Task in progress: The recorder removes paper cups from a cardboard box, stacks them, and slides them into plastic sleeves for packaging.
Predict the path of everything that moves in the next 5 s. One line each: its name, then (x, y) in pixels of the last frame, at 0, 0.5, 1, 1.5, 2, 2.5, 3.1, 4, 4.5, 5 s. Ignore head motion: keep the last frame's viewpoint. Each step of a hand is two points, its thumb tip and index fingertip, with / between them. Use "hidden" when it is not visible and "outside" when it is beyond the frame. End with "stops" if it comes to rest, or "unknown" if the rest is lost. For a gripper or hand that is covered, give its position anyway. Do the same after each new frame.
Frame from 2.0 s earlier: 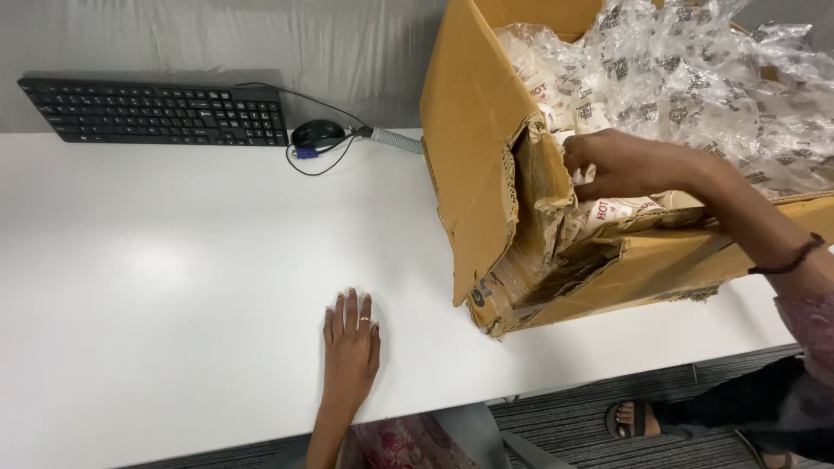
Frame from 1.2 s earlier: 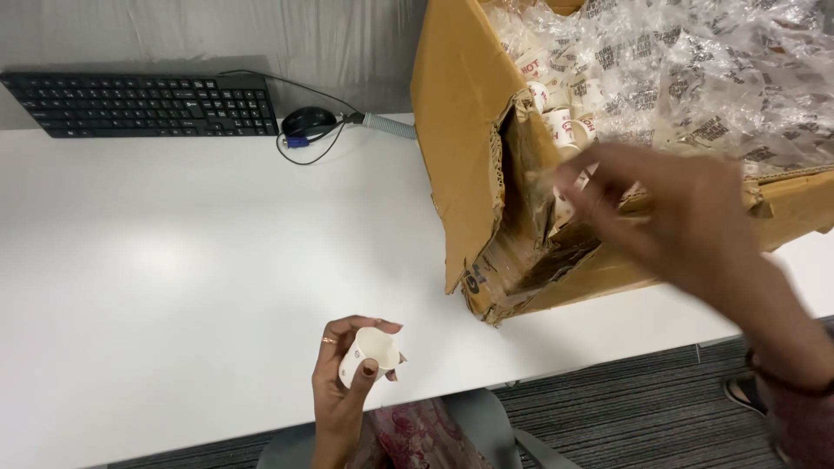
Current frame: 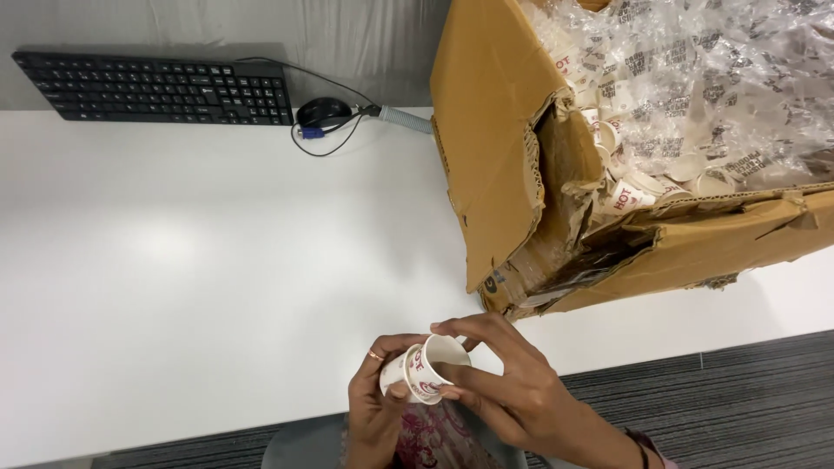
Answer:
stack of white paper cups: (401, 374) (404, 390) (414, 398) (416, 392) (420, 402) (439, 420) (413, 414) (394, 391) stops
nested white paper cups: hidden hidden hidden (697, 101) (473, 403) (468, 412) hidden hidden hidden hidden
left hand: (399, 379)/(414, 341) (389, 381)/(410, 364) (399, 385)/(421, 368) (409, 393)/(418, 359) (429, 404)/(439, 364) (449, 432)/(443, 364) (403, 404)/(416, 379) (384, 377)/(392, 353) stops
right hand: (443, 394)/(442, 373) (648, 114)/(647, 112) (589, 151)/(566, 133) (603, 177)/(571, 155) (491, 381)/(456, 374) (462, 397)/(449, 357) (605, 153)/(606, 140) (571, 213)/(549, 189) (564, 189)/(551, 181) (569, 199)/(547, 171)

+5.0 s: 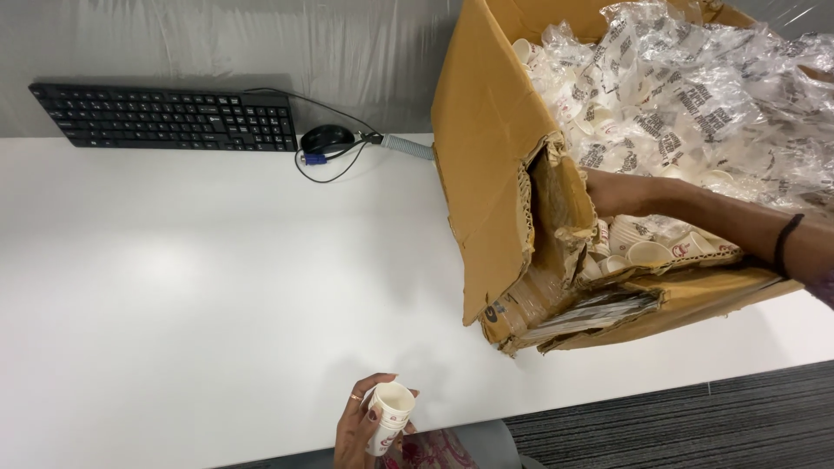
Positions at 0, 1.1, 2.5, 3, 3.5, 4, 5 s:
stack of white paper cups: (390, 416) (383, 410) (354, 376) (344, 382) (335, 386) (364, 396) (357, 391)
white printed paper cup: hidden hidden (383, 336) (362, 353) hidden hidden hidden
left hand: (380, 401)/(386, 377) (370, 396)/(379, 369) (354, 372)/(334, 331) (349, 376)/(339, 330) (322, 370)/(334, 348) (360, 389)/(374, 369) (348, 379)/(365, 358)

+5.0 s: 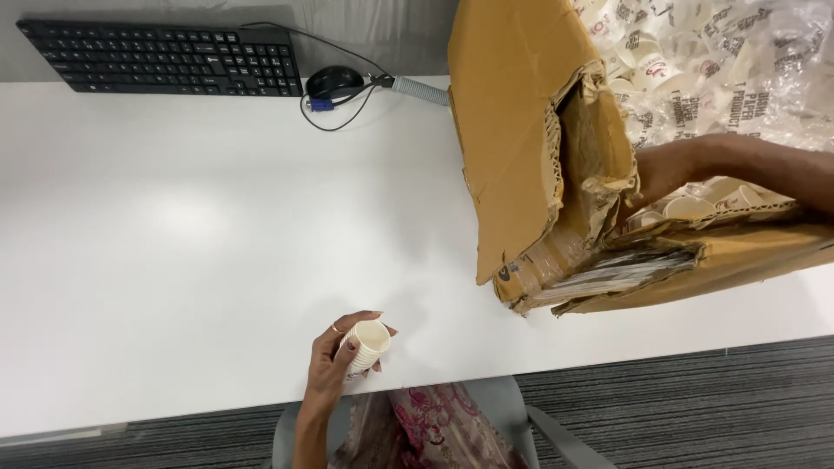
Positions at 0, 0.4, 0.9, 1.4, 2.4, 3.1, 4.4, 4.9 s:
stack of white paper cups: (365, 347) (365, 346) (377, 343) (359, 326) (352, 319) (346, 325) (356, 329) (362, 331)
white printed paper cup: hidden hidden hidden hidden (422, 277) (393, 298) hidden hidden
white printed paper cup: hidden hidden hidden hidden (377, 254) (377, 254) (377, 305) hidden
left hand: (357, 334)/(374, 314) (358, 335)/(375, 316) (374, 330)/(389, 311) (348, 311)/(364, 289) (370, 321)/(349, 278) (353, 326)/(345, 285) (368, 338)/(360, 305) (369, 338)/(368, 309)
right hand: (621, 217)/(598, 196) (618, 212)/(600, 189) (657, 162)/(646, 127) (660, 281)/(628, 242) (372, 305)/(353, 284) (400, 306)/(398, 296) (382, 322)/(383, 308) (772, 152)/(734, 157)

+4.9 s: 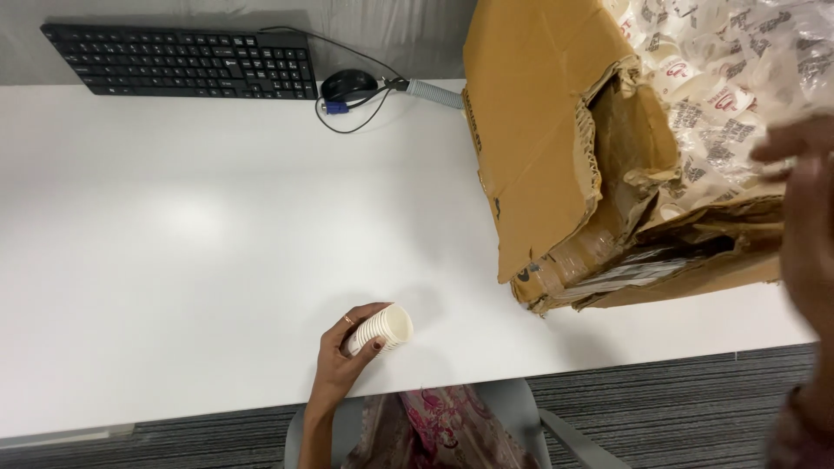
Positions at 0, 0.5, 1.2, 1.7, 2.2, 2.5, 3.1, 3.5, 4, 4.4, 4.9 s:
stack of white paper cups: (379, 331) (377, 328) (376, 323) (377, 322) (364, 312) (333, 321) (344, 311) (346, 311) (373, 321) stops
white printed paper cup: hidden hidden hidden hidden hidden hidden (408, 443) (404, 460) (413, 312) hidden hidden
white printed paper cup: hidden hidden hidden hidden hidden hidden (434, 266) (434, 266) (434, 266) (437, 268) (445, 288)
clear printed plastic sleeves: (749, 78) (782, 9) (799, 30) stops
left hand: (387, 338)/(385, 308) (383, 334)/(382, 306) (383, 330)/(383, 301) (384, 327)/(384, 299) (362, 313)/(360, 287) (323, 312)/(324, 288) (348, 307)/(335, 284) (356, 309)/(347, 284) (392, 335)/(383, 301) stops
right hand: (807, 152)/(766, 158) (675, 70)/(710, 23) (671, 163)/(673, 116) (670, 134)/(681, 96) unknown

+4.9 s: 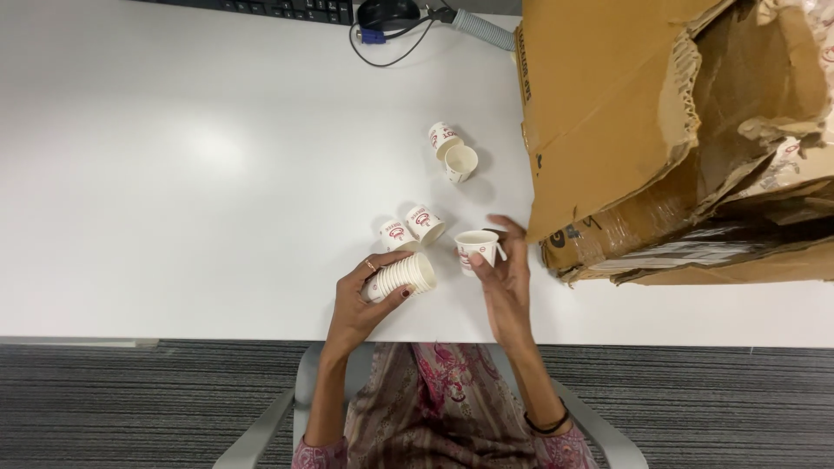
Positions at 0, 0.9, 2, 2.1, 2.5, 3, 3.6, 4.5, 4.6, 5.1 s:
stack of white paper cups: (399, 278) (374, 266) (351, 271) (372, 274) (394, 285) (387, 277) (385, 270) (395, 282) (390, 280) (370, 248)
white printed paper cup: (397, 236) (397, 236) (397, 259) (426, 240) (424, 275) hidden hidden hidden hidden hidden
white printed paper cup: (444, 139) (444, 139) (444, 139) (444, 139) (444, 139) (444, 139) (444, 139) (440, 270) hidden hidden
left hand: (412, 291)/(408, 256) (375, 271)/(372, 245) (340, 275)/(346, 249) (367, 281)/(366, 254) (407, 300)/(403, 265) (390, 285)/(387, 258) (386, 279)/(382, 252) (398, 297)/(389, 263) (388, 293)/(378, 260) (371, 259)/(348, 209)
right hand: (469, 259)/(488, 227) (452, 216)/(439, 198) (408, 255)/(385, 232) (431, 241)/(419, 223) (419, 271)/(419, 236) (460, 202)/(460, 186) (447, 194)/(444, 183) (426, 277)/(419, 231) (428, 297)/(435, 235) (792, 300)/outside

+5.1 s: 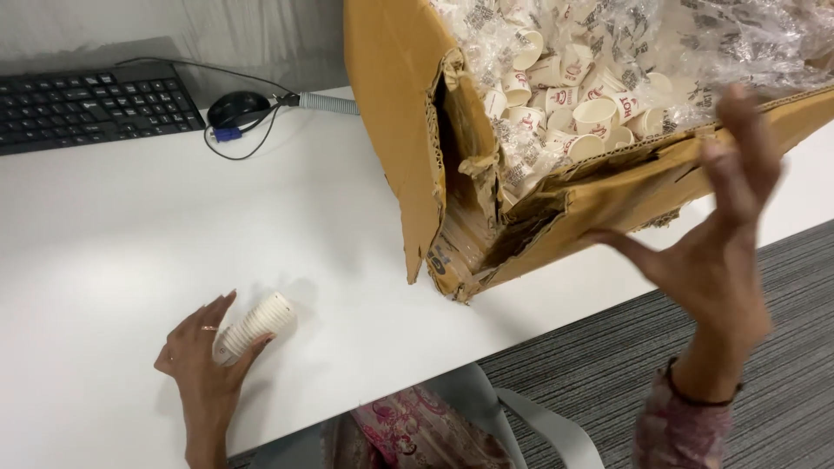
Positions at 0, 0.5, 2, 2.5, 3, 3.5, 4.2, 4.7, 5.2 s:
torn cardboard box: (567, 124) (570, 117) (633, 89) (622, 72) (630, 77) (643, 111) stops
stack of white paper cups: (255, 327) (217, 347) stops
clear printed plastic sleeves: (730, 46) (730, 46) (730, 46) (730, 46) (730, 46) (752, 90) (740, 90) (707, 90) (687, 93)
left hand: (268, 336)/(227, 298) (459, 17)/(403, 28) outside (381, 3)/outside (386, 7)/outside (552, 272)/(581, 190) (541, 184)/(593, 57) (576, 92)/(687, 54) (606, 39)/(610, 24)
right hand: (574, 244)/(683, 151) (658, 205)/(712, 151) (600, 220)/(717, 195) (598, 190)/(711, 183) (579, 213)/(637, 211) (788, 119)/(775, 133) (715, 150)/outside (644, 126)/(660, 79) (764, 91)/outside

